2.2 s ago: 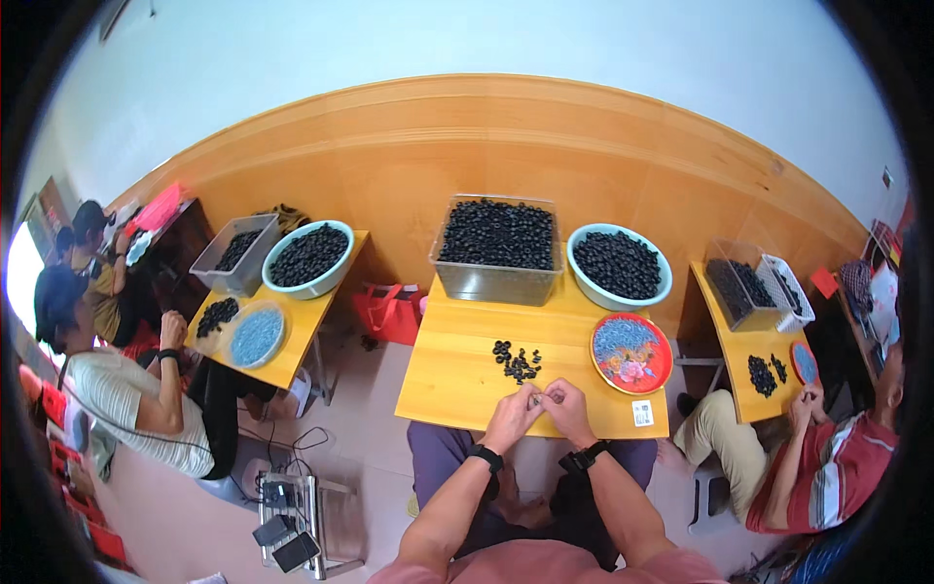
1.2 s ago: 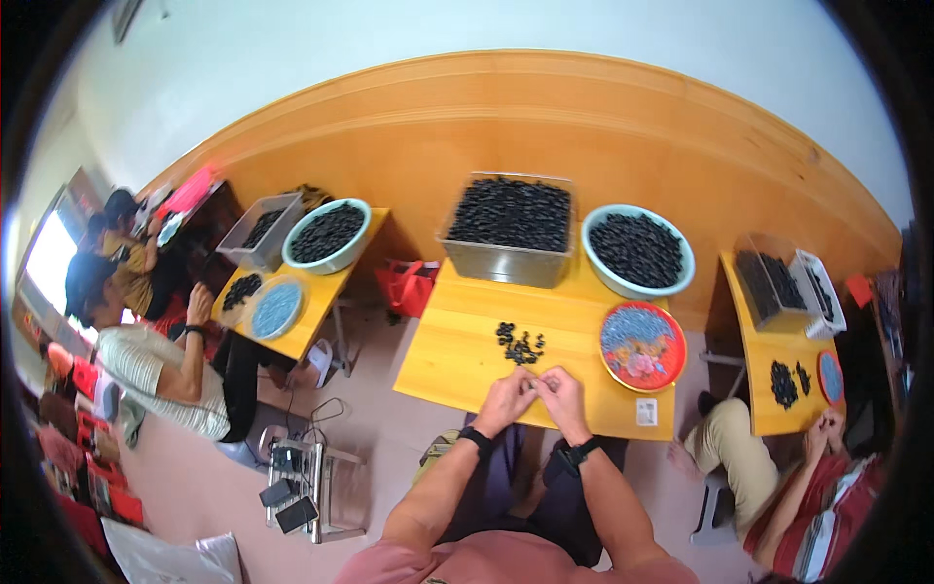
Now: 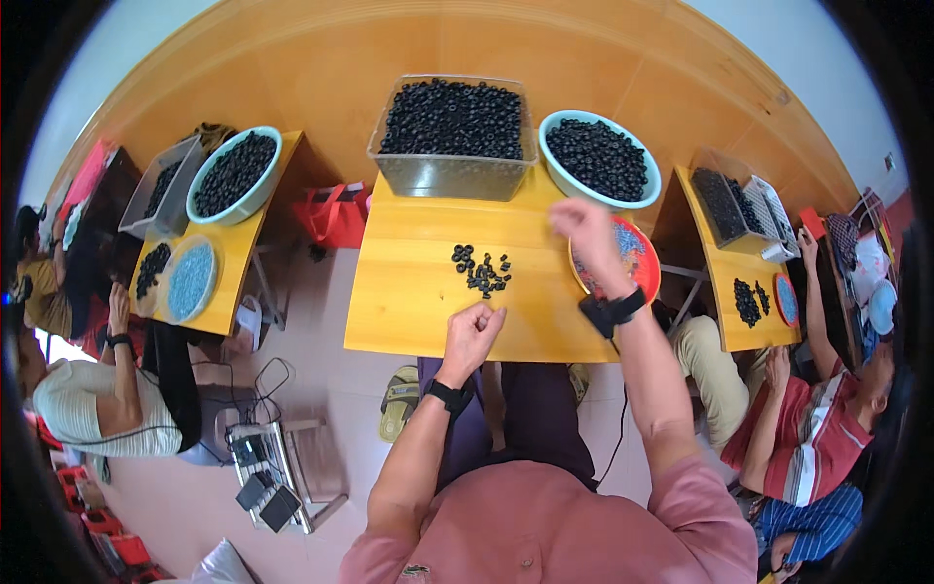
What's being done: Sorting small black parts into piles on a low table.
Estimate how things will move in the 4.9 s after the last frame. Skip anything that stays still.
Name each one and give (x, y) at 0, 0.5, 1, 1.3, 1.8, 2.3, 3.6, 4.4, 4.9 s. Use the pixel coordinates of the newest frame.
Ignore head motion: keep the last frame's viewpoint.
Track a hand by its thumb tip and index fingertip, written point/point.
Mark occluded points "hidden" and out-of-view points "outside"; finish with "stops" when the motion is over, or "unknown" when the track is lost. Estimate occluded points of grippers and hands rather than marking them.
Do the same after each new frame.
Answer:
small black plastic part: hidden hidden (505, 293) (502, 312) stops
left hand: (500, 313)/(487, 330) (504, 312)/(490, 329) (498, 318)/(496, 299) (502, 319)/(504, 307) (504, 328)/(503, 315) stops
right hand: (557, 215)/(553, 207) (479, 247)/(471, 247) (509, 302)/(505, 291) (507, 316)/(500, 309) (513, 318)/(508, 310) (606, 278)/(602, 275) (606, 291)/(605, 289) (617, 276)/(615, 274) (650, 278)/(648, 278)

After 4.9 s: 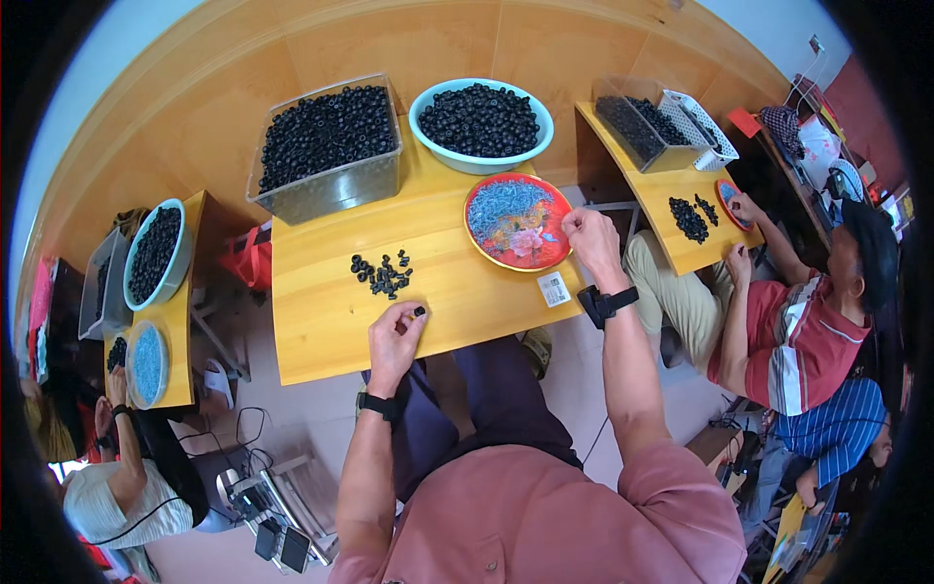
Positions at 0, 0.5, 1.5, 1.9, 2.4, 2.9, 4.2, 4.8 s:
right hand: (569, 224)/(569, 224) (523, 243)/(518, 233) (523, 243)/(521, 243) (519, 238)/(517, 238) (430, 305)/(430, 298) (429, 307)/(430, 301) (440, 300)/(441, 290) (435, 299)/(436, 292)

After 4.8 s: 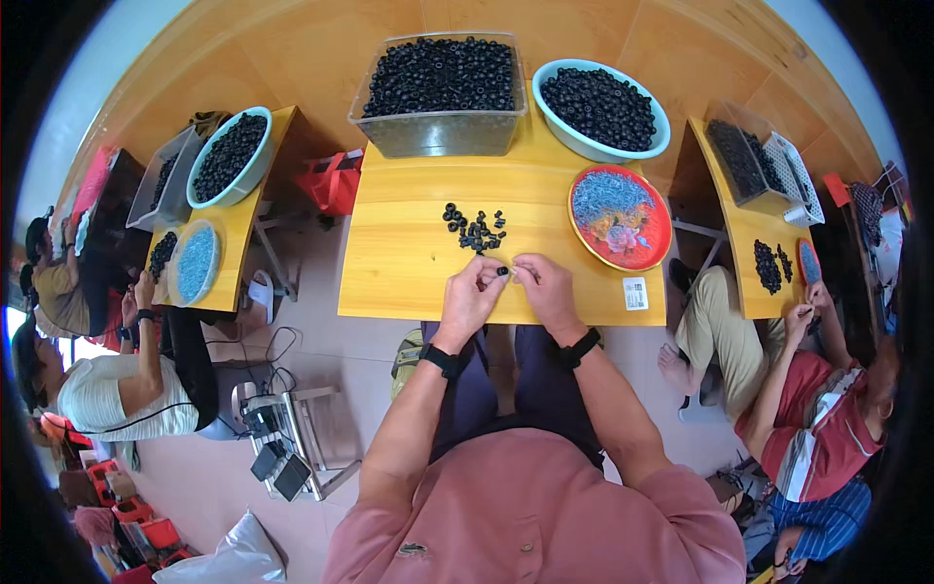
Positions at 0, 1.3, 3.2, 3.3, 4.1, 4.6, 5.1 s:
thin black plastic insert: hidden hidden (501, 242) (500, 242) (515, 263) (508, 267) hidden
right hand: (515, 268)/(518, 262) (514, 275)/(519, 269) (516, 238)/(513, 235) (514, 239)/(511, 237) (518, 267)/(517, 260) (514, 268)/(512, 262) (514, 266)/(509, 261)

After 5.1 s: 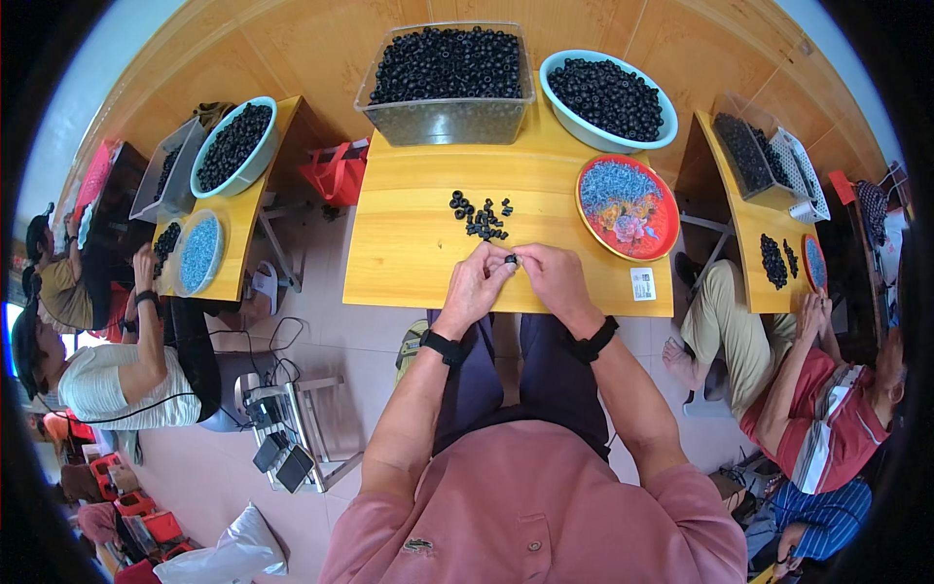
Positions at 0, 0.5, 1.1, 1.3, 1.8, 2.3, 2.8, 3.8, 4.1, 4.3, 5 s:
small black plastic part: hidden hidden hidden hidden hidden hidden hidden hidden hidden (478, 203) (499, 255)
left hand: (509, 265)/(505, 258) (507, 256)/(502, 258) (514, 266)/(506, 248) (515, 269)/(510, 250) (515, 274)/(509, 257) (508, 275)/(501, 268) (515, 275)/(508, 263) (519, 268)/(502, 281) (518, 269)/(501, 281) (507, 262)/(498, 263) (498, 260)/(494, 251)
right hand: (522, 256)/(517, 250) (514, 253)/(510, 249) (514, 255)/(515, 248) (511, 259)/(517, 258) (511, 264)/(517, 264) (506, 266)/(516, 267) (565, 203)/(561, 194) (479, 208)/(482, 204) (476, 209)/(480, 205) (484, 212)/(488, 205) (514, 260)/(510, 255)

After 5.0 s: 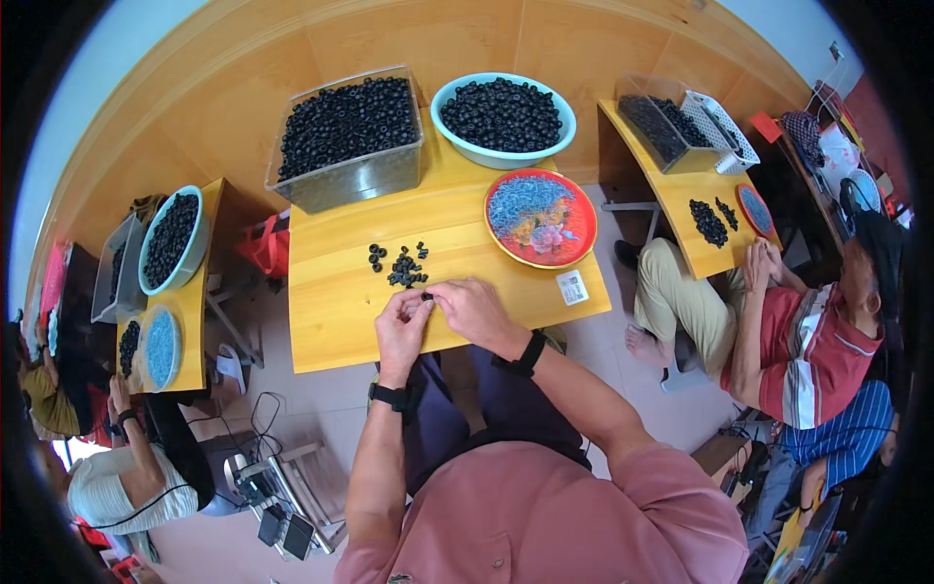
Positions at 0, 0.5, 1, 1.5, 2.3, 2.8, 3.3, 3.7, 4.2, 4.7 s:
right hand: (439, 298)/(435, 294) (555, 240)/(553, 240) (548, 242)/(548, 241) (453, 291)/(447, 281) (442, 288)/(441, 283) (438, 295)/(438, 290) (439, 295)/(440, 290) (442, 290)/(443, 282) (440, 277)/(438, 272) (444, 289)/(439, 283)

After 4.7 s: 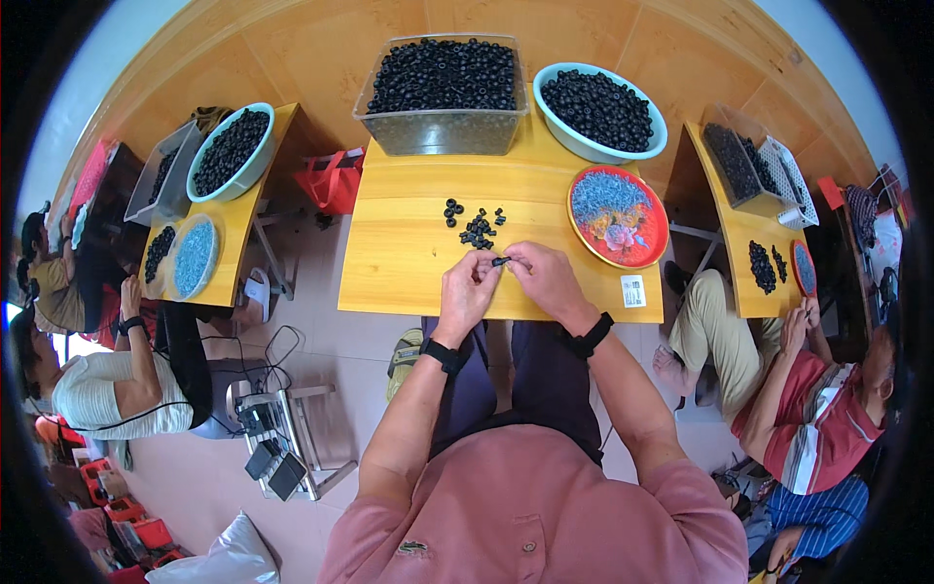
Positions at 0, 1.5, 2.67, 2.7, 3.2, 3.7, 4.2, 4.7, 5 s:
small black plastic part: hidden hidden hidden hidden hidden hidden (467, 208) (505, 256) (496, 265)
left hand: (498, 268)/(493, 258) (503, 272)/(492, 261) (504, 283)/(496, 271) (504, 283)/(496, 270) (510, 280)/(502, 280) (511, 279)/(494, 290) (511, 279)/(497, 289) (498, 268)/(498, 252) (499, 278)/(500, 260)
right hand: (513, 261)/(509, 254) (509, 262)/(509, 252) (501, 276)/(507, 273) (501, 276)/(507, 272) (603, 145)/(610, 124) (491, 214)/(486, 213) (473, 213)/(471, 206) (506, 261)/(499, 253) (500, 272)/(492, 260)

